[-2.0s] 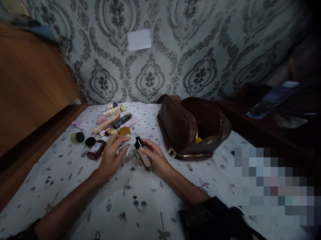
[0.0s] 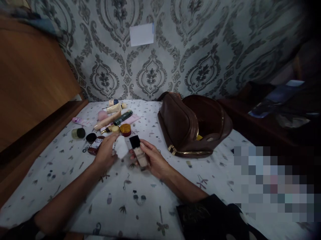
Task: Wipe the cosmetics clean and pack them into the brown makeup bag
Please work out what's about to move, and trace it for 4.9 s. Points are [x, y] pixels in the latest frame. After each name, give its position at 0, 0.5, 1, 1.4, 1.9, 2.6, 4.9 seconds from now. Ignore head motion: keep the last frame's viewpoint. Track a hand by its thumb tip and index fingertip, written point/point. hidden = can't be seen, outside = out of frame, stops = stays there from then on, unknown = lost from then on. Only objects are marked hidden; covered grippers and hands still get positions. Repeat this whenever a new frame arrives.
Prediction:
beige foundation bottle with black cap: [139, 153] [142, 160] [149, 151] [145, 155] [140, 150] [180, 130] [208, 121]
white wipe: [121, 147] [126, 158] [134, 165] [132, 169] hidden hidden hidden
left hand: [122, 133]/[123, 139] [135, 146]/[136, 149] [147, 169]/[147, 163] [148, 178]/[150, 174] [142, 165]/[136, 162] [143, 170]/[143, 158] unknown
right hand: [139, 143]/[135, 141] [140, 140]/[131, 142] [156, 130]/[145, 137] [150, 134]/[136, 144] [135, 150]/[139, 146] [181, 138]/[181, 125] [213, 127]/[202, 119]

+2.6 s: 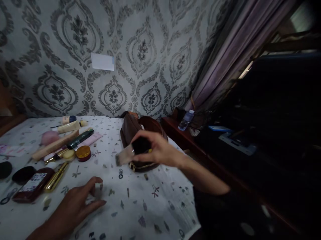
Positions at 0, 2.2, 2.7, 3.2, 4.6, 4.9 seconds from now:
beige foundation bottle with black cap: [132, 151] [155, 137] hidden hidden hidden hidden
right hand: [132, 159]/[132, 147] [158, 142]/[151, 135] [153, 148]/[154, 147] unknown

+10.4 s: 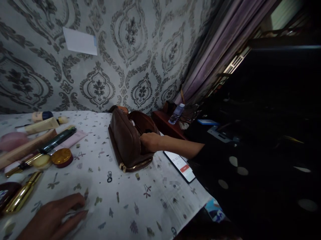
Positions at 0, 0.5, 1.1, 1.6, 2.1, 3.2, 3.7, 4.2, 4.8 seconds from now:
white wipe: hidden hidden hidden [74, 217] [66, 207] [69, 208] [68, 209] [69, 205] [45, 187]
right hand: [142, 148]/[141, 145] [160, 152]/[156, 155] [152, 142]/[146, 147] [112, 199]/[113, 205] [114, 169]/[102, 177] [143, 148]/[143, 144] [143, 149]/[142, 144] [143, 136]/[146, 140] [67, 169]/[76, 173]

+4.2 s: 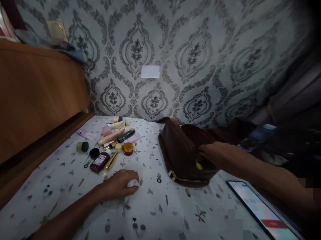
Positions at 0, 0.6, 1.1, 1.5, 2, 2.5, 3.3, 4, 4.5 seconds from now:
white wipe: [133, 183] [124, 163] [117, 151] hidden hidden hidden hidden [96, 165] [95, 173]
dark red bottle with white cap: [100, 161] [100, 161] [100, 161] [100, 161] [100, 161] [100, 161] [100, 161] [101, 161] [107, 167]
left hand: [136, 188]/[139, 186] [129, 164]/[130, 164] [121, 150]/[122, 149] [113, 126]/[113, 124] [121, 127]/[120, 124] [125, 133]/[128, 134] [111, 137]/[113, 138] [100, 169]/[101, 156] [104, 178]/[106, 159]
right hand: [201, 153]/[205, 158] [135, 157]/[139, 163] [132, 141]/[134, 147] [133, 142]/[134, 147] [134, 143]/[134, 147] [134, 141]/[135, 146] [136, 139]/[136, 144] [135, 141]/[135, 146] [117, 160]/[114, 158]

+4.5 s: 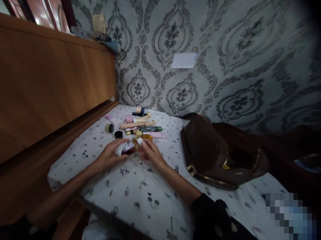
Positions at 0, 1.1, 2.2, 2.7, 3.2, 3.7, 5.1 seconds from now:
white wipe: [121, 149] [147, 152] [156, 158] [148, 152] [144, 152] [157, 152] [142, 164]
dark red bottle with white cap: [130, 147] [151, 159] [155, 161] [152, 159] [151, 158] [155, 159] [150, 164]
left hand: [128, 154]/[130, 140] [152, 151]/[147, 156] [157, 160]/[164, 150] [151, 154]/[153, 152] [146, 155]/[148, 153] [158, 153]/[160, 148] [138, 167]/[146, 163]
right hand: [141, 141]/[137, 141] [163, 152]/[160, 155] [161, 161]/[159, 155] [163, 159]/[160, 155] [163, 157]/[162, 156] [159, 161]/[160, 158] [159, 159]/[159, 154]

